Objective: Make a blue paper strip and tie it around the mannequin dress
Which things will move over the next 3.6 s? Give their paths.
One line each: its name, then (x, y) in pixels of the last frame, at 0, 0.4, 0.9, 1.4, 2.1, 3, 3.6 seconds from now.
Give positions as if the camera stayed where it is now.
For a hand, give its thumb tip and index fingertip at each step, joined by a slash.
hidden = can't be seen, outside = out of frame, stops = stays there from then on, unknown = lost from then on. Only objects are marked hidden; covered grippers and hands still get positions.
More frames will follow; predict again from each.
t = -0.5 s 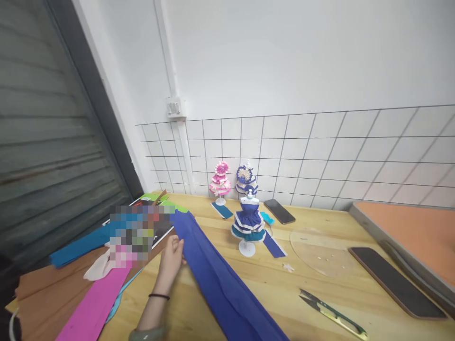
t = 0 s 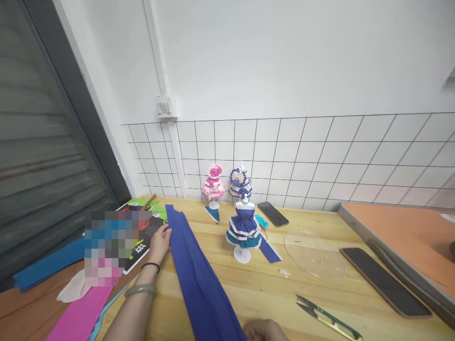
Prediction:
blue crepe paper sheet: (199, 282) (205, 283) (211, 295) (214, 303) stops
yellow and black thread snips: (328, 317) (328, 317) (328, 317) (316, 312) outside (258, 335) (264, 331)
left hand: (171, 229)/(170, 226) (208, 262)/(206, 249) (221, 284)/(214, 262) (221, 284)/(215, 264) (220, 284)/(216, 264) stops

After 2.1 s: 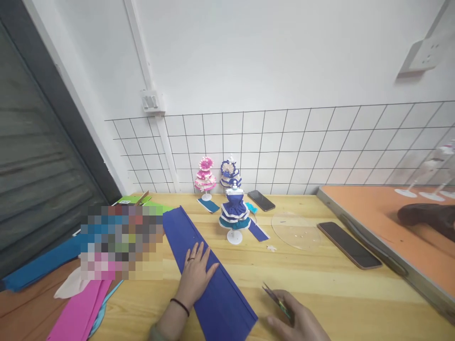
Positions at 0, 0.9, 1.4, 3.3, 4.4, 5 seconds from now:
yellow and black thread snips: (279, 302) (250, 300) (254, 296) hidden (282, 325) (278, 315)
left hand: (216, 264)/(211, 248) (215, 263)/(210, 248) (214, 262)/(209, 247) (253, 290)/(250, 288) (252, 284)/(252, 286) (251, 284)/(252, 286)
right hand: (270, 314)/(264, 299) (253, 309)/(253, 314) (254, 306)/(257, 314) unknown

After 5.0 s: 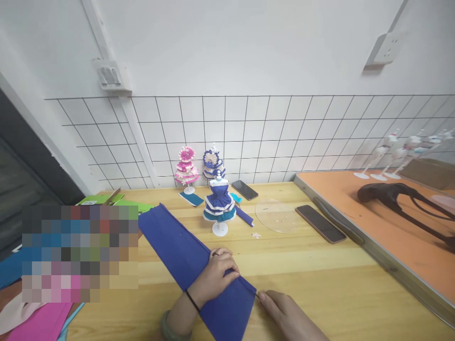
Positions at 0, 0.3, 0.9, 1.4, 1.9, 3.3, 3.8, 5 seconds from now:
yellow and black thread snips: (264, 300) (264, 300) (261, 291) (259, 284) (251, 281) (251, 254) (280, 243) (296, 245)
left hand: (239, 275)/(240, 277) (238, 274)/(240, 276) (238, 274)/(241, 275) (246, 278)/(246, 280) (243, 278)/(238, 284) (234, 261)/(235, 268) (230, 257)/(234, 264) (227, 257)/(232, 261)

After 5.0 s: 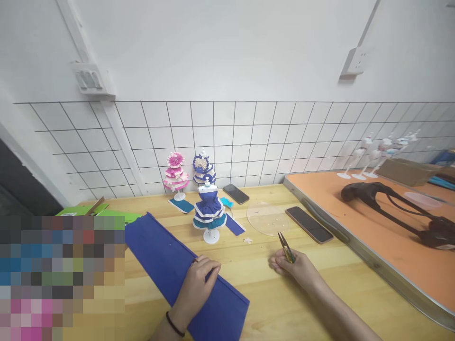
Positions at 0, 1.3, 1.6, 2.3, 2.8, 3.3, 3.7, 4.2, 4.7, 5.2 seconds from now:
yellow and black thread snips: (287, 249) (284, 245) (277, 245) (276, 289) (313, 262) (293, 271) (286, 272) (280, 286) (284, 277) (262, 305)
left hand: (218, 267)/(223, 271) (218, 268)/(223, 272) (217, 268)/(222, 272) (220, 268)/(221, 271) (220, 267)/(223, 271) (230, 285)/(231, 288) (229, 284)/(230, 289) (229, 279)/(233, 285) (226, 277)/(231, 283) (226, 276)/(230, 282)
right hand: (274, 256)/(277, 258) (277, 250)/(276, 254) (282, 253)/(276, 252) (289, 288)/(281, 284) (305, 265)/(303, 267) (291, 274)/(290, 280) (278, 270)/(281, 282) (275, 293)/(269, 289) (267, 285)/(269, 285) (260, 303)/(263, 325)

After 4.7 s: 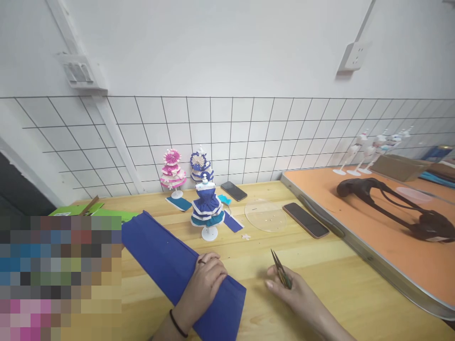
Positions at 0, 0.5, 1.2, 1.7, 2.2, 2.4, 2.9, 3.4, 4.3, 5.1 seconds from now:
yellow and black thread snips: (282, 272) (261, 300) (249, 293) (249, 293) (248, 291) (246, 289) (244, 287) (242, 284) (241, 281) (248, 286)
right hand: (265, 280)/(267, 280) (258, 298)/(262, 319) (246, 293)/(251, 313) (247, 294)/(254, 314) (245, 291)/(249, 310) (243, 291)/(247, 310) (241, 291)/(243, 306) (236, 286)/(241, 303) (235, 285)/(239, 297) (246, 289)/(244, 291)

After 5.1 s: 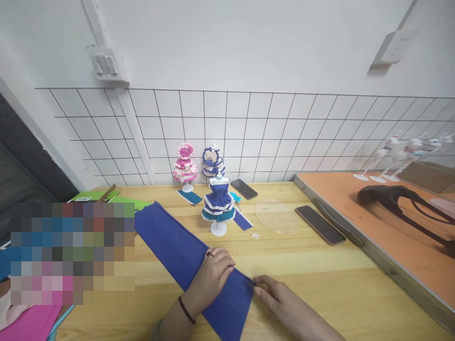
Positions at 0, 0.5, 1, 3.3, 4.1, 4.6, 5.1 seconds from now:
yellow and black thread snips: (257, 284) (311, 292) (319, 278) (250, 272) (255, 272) (268, 276) (268, 300)
left hand: (233, 267)/(238, 268) (233, 263)/(239, 264) (296, 297)/(302, 299) (209, 319)/(209, 315) (237, 270)/(241, 271) (243, 268)/(242, 274) (236, 271)/(245, 266)
right hand: (256, 287)/(252, 289) (299, 291)/(301, 303) (302, 274)/(297, 285) (249, 280)/(250, 284) (253, 283)/(254, 284) (263, 276)/(261, 289) (268, 298)/(267, 310)

